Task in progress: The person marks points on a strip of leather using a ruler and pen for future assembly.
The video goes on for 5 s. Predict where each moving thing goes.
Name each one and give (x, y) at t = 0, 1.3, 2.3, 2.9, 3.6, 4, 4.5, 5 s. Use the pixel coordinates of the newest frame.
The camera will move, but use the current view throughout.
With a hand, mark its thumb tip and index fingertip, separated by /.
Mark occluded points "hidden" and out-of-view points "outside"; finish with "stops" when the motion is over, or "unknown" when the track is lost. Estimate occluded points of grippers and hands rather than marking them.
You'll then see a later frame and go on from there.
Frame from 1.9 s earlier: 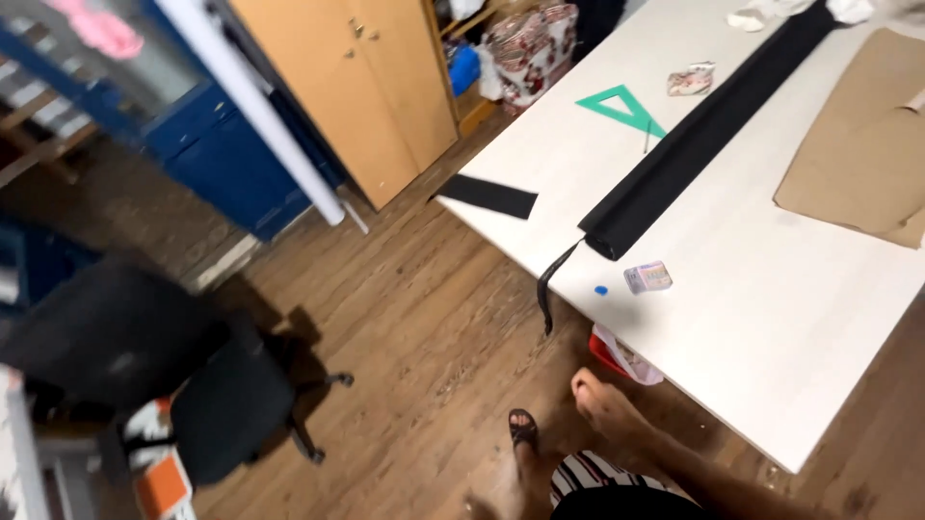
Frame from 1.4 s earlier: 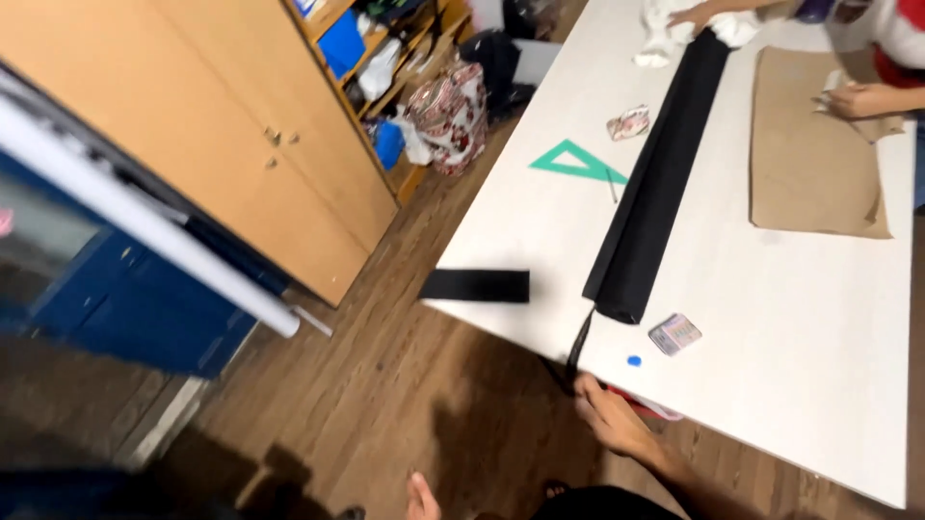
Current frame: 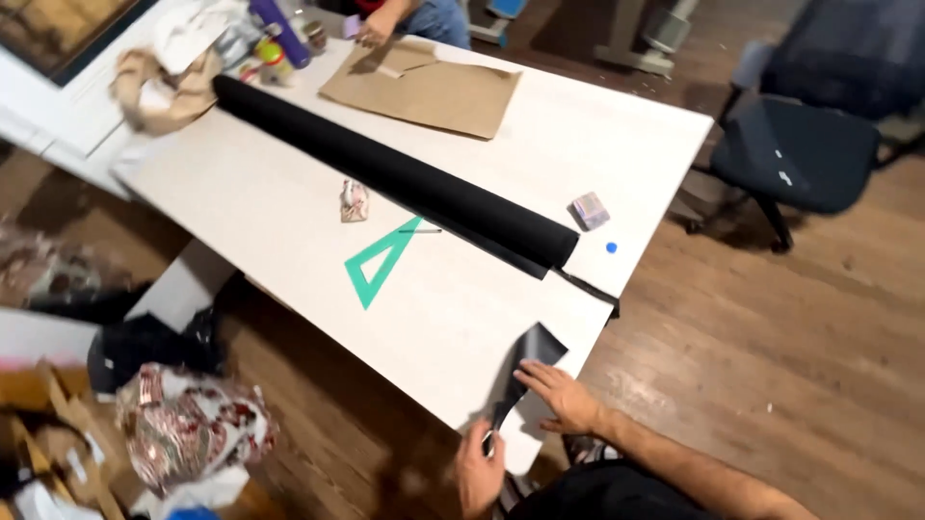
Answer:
black leather strip: (520, 376) (502, 386) (502, 379) (494, 391) (496, 376) (492, 361) (513, 373) (512, 376)
left hand: (496, 438)/(492, 431) (370, 371)/(389, 356) (384, 375)/(395, 360) (392, 392)/(381, 396) (402, 375)/(410, 354) (391, 367)/(392, 356) (393, 378)/(398, 361) (391, 384)/(396, 360)
right hand: (540, 425)/(519, 372) (621, 408)/(621, 398) (632, 391)/(635, 381) (621, 417)/(621, 425) (604, 396)/(606, 385) (602, 381)/(623, 358) (643, 385)/(651, 374) (649, 385)/(656, 374)

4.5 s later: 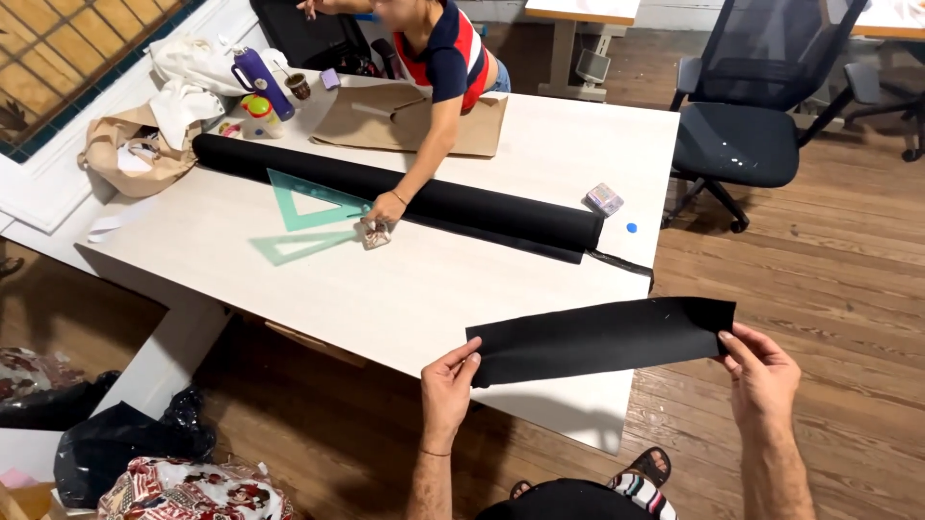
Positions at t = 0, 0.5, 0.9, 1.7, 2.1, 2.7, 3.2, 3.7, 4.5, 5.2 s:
black leather strip: (601, 341) (604, 340) (604, 339) (612, 362) (565, 415) (450, 467) (323, 431) (260, 305) (220, 260) (140, 260)
white paper strip: (121, 221) (121, 221) (121, 221) (121, 221) (121, 221) (121, 221) (121, 221) (121, 221) (138, 251) (120, 248)
left hand: (476, 359)/(477, 342) (478, 363)/(478, 338) (486, 376)/(478, 338) (491, 399)/(496, 368) (484, 407)/(496, 378) (483, 483)/(447, 435) outside/(198, 516) (89, 474)/(80, 458) (142, 285)/(139, 278) (121, 252)/(145, 231)
right hand: (731, 340)/(736, 329) (742, 336)/(746, 325) (746, 332)/(747, 321) (759, 345)/(756, 344) (659, 398)/(652, 390) (511, 407)/(490, 420) (366, 405)/(378, 401) (321, 310)/(330, 310) (256, 253)/(256, 278) (175, 288)/(188, 277)

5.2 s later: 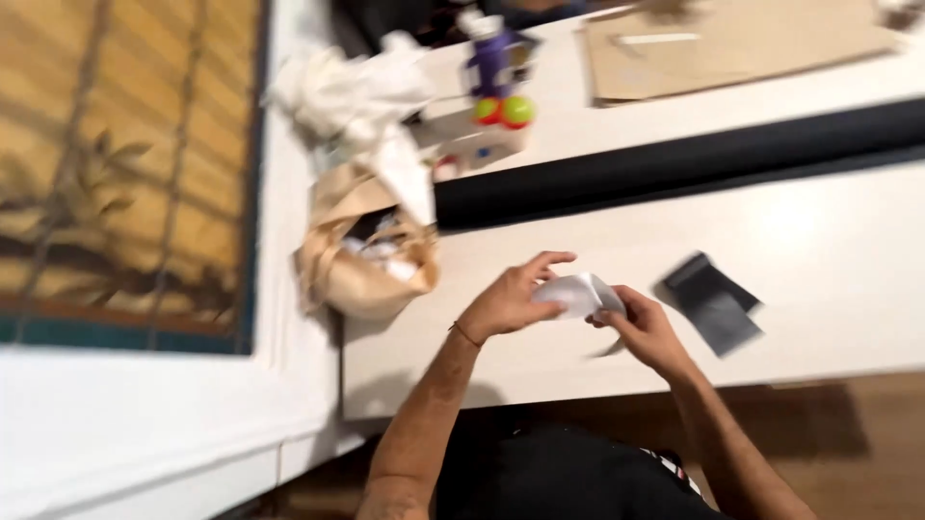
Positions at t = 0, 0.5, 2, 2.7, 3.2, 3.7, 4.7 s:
white paper strip: (578, 296) (918, 396) outside outside outside outside outside
left hand: (555, 305)/(571, 256) (781, 302)/(786, 296) outside outside outside outside outside
right hand: (607, 317)/(600, 297) (913, 459)/(904, 461) outside outside outside outside outside

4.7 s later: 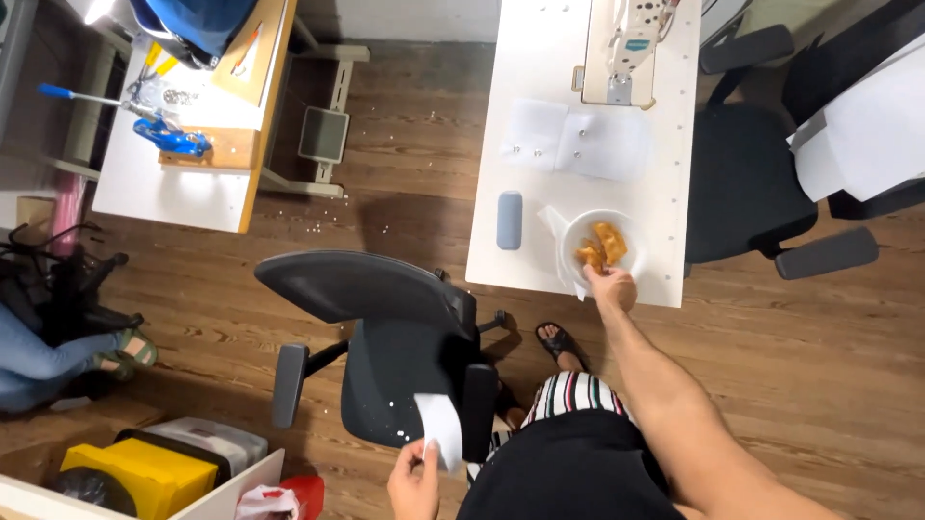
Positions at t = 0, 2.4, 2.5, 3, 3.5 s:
white paper strip: (439, 429) (460, 511) (452, 489) (326, 492) (293, 287)
black office chair with white specks on the seat: (405, 378) (405, 378) (405, 378) (405, 378) (432, 409)
piece of golden pastry: (590, 257) (730, 483) (624, 337) (598, 324) (638, 309)
left hand: (432, 449)/(432, 449) outside (442, 512)/(438, 509) (291, 481)/(276, 472) (377, 304)/(342, 291)
right hand: (589, 268)/(602, 275) (776, 500)/(723, 481) (667, 374)/(643, 328) (605, 341)/(617, 329) (648, 331)/(656, 302)

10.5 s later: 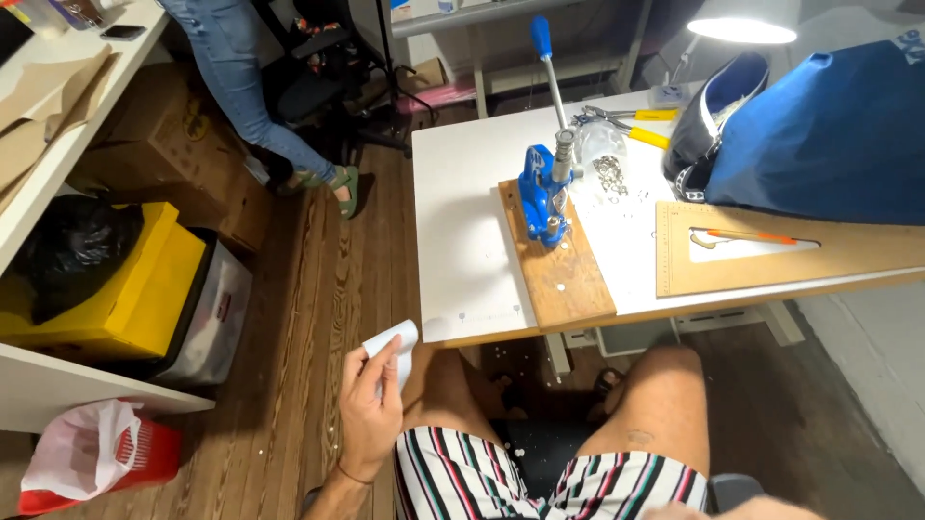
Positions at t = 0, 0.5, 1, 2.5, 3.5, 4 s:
white paper strip: (392, 351) (400, 359) (394, 363) (505, 343) (515, 347) (536, 344)
orange pen: (752, 237) (752, 237) (752, 237) (752, 237) (752, 237) (819, 237)
left hand: (397, 368)/(400, 343) (397, 358)/(403, 339) (394, 366)/(399, 346) (481, 304)/(462, 270) (511, 306)/(505, 273) (525, 303)/(517, 272)

